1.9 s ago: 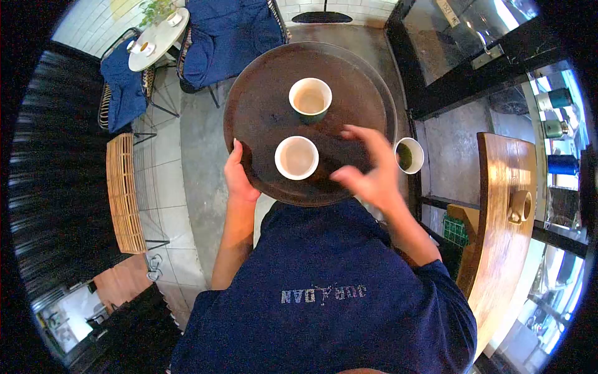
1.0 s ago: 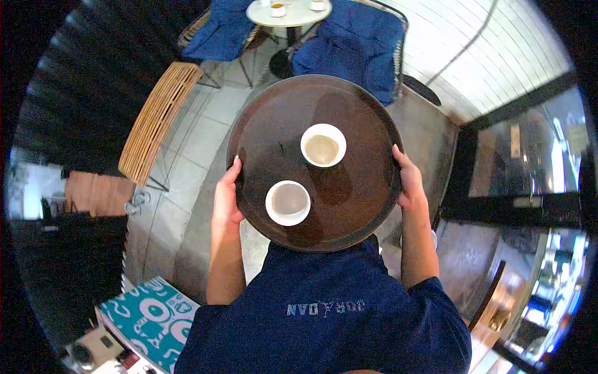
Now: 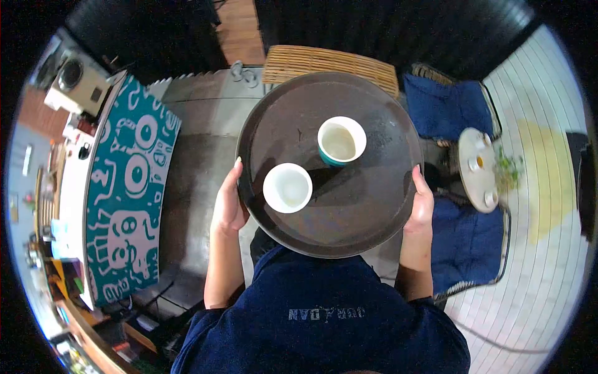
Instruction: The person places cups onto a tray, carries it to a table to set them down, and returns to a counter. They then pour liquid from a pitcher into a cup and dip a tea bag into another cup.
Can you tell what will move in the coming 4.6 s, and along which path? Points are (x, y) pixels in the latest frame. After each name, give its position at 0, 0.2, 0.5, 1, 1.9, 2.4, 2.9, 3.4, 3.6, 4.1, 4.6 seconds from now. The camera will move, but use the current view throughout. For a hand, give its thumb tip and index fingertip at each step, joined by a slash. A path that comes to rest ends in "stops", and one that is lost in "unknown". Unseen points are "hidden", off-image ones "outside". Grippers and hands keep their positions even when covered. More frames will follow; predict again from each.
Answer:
round dark brown tray: (330, 165) (282, 135) (216, 105) (185, 62) (146, 31) (133, 30) (119, 34) (107, 48) (104, 50) (94, 57) (81, 79)
teal cup with white inside: (288, 188) (258, 163) (209, 139) (177, 93) (138, 51) (127, 45) (115, 41) (105, 55) (101, 56) (90, 62) (82, 82)
teal cup with stained white inside: (341, 141) (294, 112) (229, 87) (192, 53) (148, 27) (131, 30) (115, 37) (104, 52) (100, 55) (89, 62) (80, 81)
left hand: (237, 158)/(259, 152) (201, 152)/(221, 144) (159, 131)/(172, 127) (148, 86)/(154, 88) (122, 48)/(125, 52) (115, 47)/(116, 52) (107, 48)/(109, 51) (98, 62)/(101, 64) (95, 62)/(98, 62) (86, 70)/(88, 72) (75, 88)/(77, 89)
right hand: (418, 164)/(401, 153) (372, 120)/(355, 117) (294, 77)/(285, 81) (236, 31)/(233, 37) (174, 7)/(172, 13) (151, 11)/(150, 15) (130, 18)/(130, 23) (115, 32)/(114, 37) (113, 36)/(112, 40) (100, 44)/(99, 48) (87, 65)/(87, 69)

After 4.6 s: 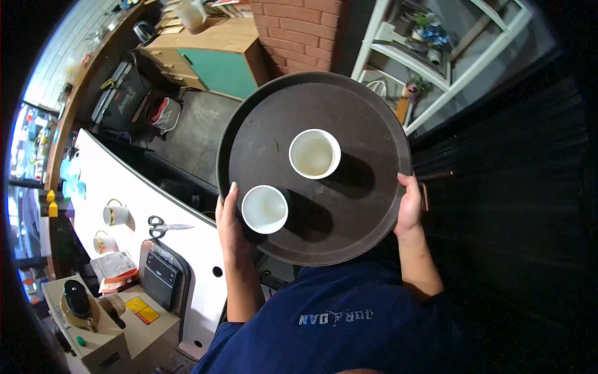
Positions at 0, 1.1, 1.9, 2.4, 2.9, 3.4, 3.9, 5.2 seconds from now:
round dark brown tray: (313, 168) (210, 81) (123, 104) (105, 130) (107, 167) (105, 181) (104, 188) (104, 190)
teal cup with white inside: (266, 209) (192, 114) (117, 125) (105, 139) (112, 171) (109, 184) (107, 191) (117, 188)
teal cup with stained white inside: (315, 154) (200, 70) (118, 99) (98, 132) (101, 168) (99, 185) (98, 193) (93, 207)
left hand: (230, 183)/(239, 183) (163, 118)/(168, 121) (100, 136)/(104, 137) (93, 158)/(96, 161) (110, 194)/(113, 200) (110, 202)/(113, 204) (106, 207)/(108, 210) (110, 182)/(109, 198)
right hand: (403, 172)/(389, 159) (255, 33)/(243, 42) (140, 61)/(136, 67) (105, 98)/(102, 105) (96, 139)/(96, 144) (90, 158)/(92, 159) (91, 166)/(93, 161) (88, 199)/(83, 211)

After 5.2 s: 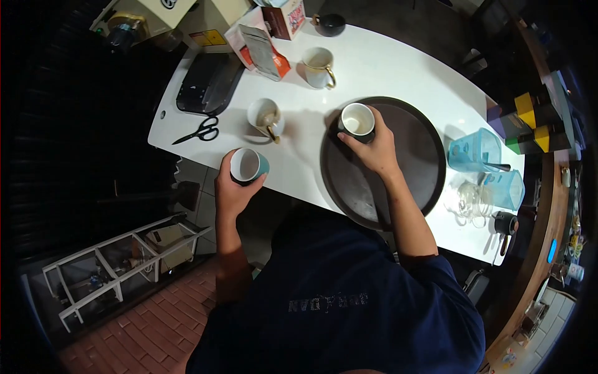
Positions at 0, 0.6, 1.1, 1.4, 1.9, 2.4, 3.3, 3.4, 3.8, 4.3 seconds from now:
round dark brown tray: (385, 164) (385, 164) (385, 164) (385, 164) (385, 164) (385, 164) (241, 249) (223, 267) (200, 302) (232, 326)
teal cup with white inside: (248, 166) (227, 122) (232, 113) stops
teal cup with stained white inside: (357, 122) (305, 100) (300, 95) stops
left hand: (263, 172)/(242, 147) (234, 128)/(220, 107) (241, 121)/(229, 99) (245, 119)/(232, 97) (227, 123)/(217, 95) (332, 156)/(316, 145) (195, 305)/(193, 296) (191, 322)/(188, 313) (199, 351)/(199, 344) (246, 366)/(249, 364)
right hand: (345, 133)/(364, 106) (288, 107)/(307, 86) (290, 107)/(312, 84) (321, 121)/(334, 101) (415, 160)/(428, 155) (437, 184)/(452, 173) (327, 246)/(315, 231) (292, 253)/(282, 240) (207, 269)/(203, 264) (200, 296)/(194, 291)

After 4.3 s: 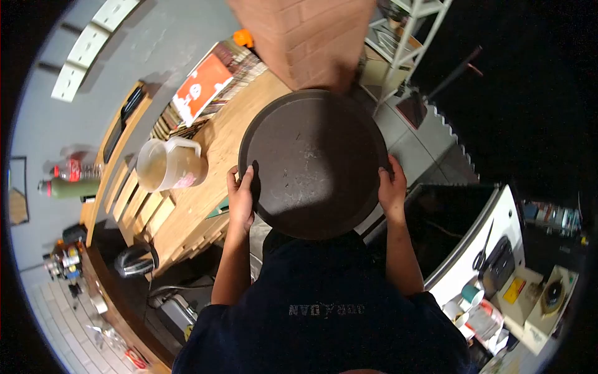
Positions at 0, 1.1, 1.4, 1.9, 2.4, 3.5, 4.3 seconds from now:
round dark brown tray: (314, 164) (263, 128) (263, 128) (260, 126) (269, 126) stops
left hand: (249, 165)/(247, 163) (227, 146)/(227, 148) (226, 143)/(228, 146) (221, 152)/(215, 152) (217, 122)/(223, 126) (351, 247)/(347, 251) (377, 316)/(379, 317)
right hand: (382, 166)/(387, 153) (302, 106)/(302, 95) (300, 106)/(297, 94) (302, 98)/(301, 92) (304, 95)/(309, 99) (353, 317)/(357, 312) (323, 372)/(326, 369)

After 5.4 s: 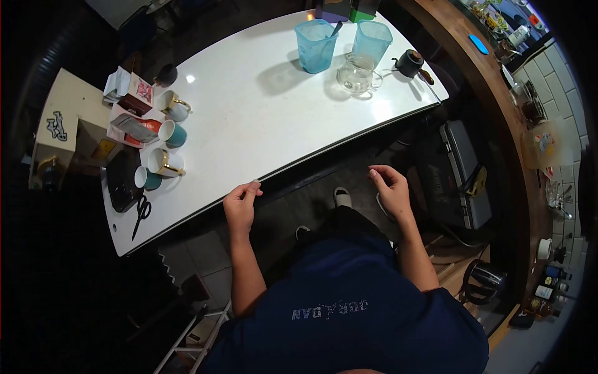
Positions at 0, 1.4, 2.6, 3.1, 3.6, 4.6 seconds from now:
white mug with gold handle: (165, 163) (164, 163) (416, 200) (438, 204) (451, 232) (447, 306)
left hand: (256, 181)/(258, 183) (171, 160)/(178, 161) (417, 219)/(411, 212) (432, 213)/(430, 197) (443, 239)/(443, 227) (442, 313)/(441, 306)
right hand: (373, 171)/(370, 167) (271, 140)/(276, 143) (449, 254)/(446, 252) (441, 292)/(439, 288) (409, 359)/(407, 357) outside

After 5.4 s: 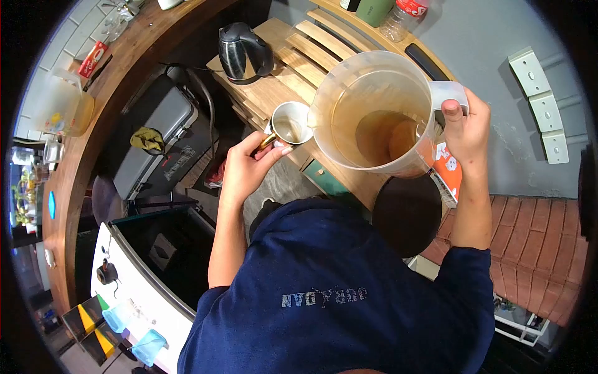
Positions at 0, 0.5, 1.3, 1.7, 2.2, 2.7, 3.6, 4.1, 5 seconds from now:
white mug with gold handle: (291, 124) (297, 134) (303, 139) (305, 140) (308, 137) (312, 136) (317, 137) (319, 138) (323, 140)
large translucent plastic pitcher: (378, 114) (381, 114) (384, 121) (384, 121) (383, 120) (385, 121) (388, 125) (388, 126) (392, 130)
left hand: (287, 148)/(276, 140) (294, 156)/(281, 157) (302, 159)/(285, 159) (303, 159)/(286, 159) (304, 156)/(287, 156) (307, 155)/(295, 153) (313, 156)/(304, 155) (314, 157)/(301, 159) (318, 159)/(304, 162)
right hand: (441, 101)/(436, 89) (415, 89)/(423, 79) (401, 98)/(416, 88) (395, 97)/(411, 89) (393, 95)/(410, 87) (396, 97)/(413, 89) (397, 102)/(415, 94) (402, 103)/(416, 96) (403, 109)/(421, 101)

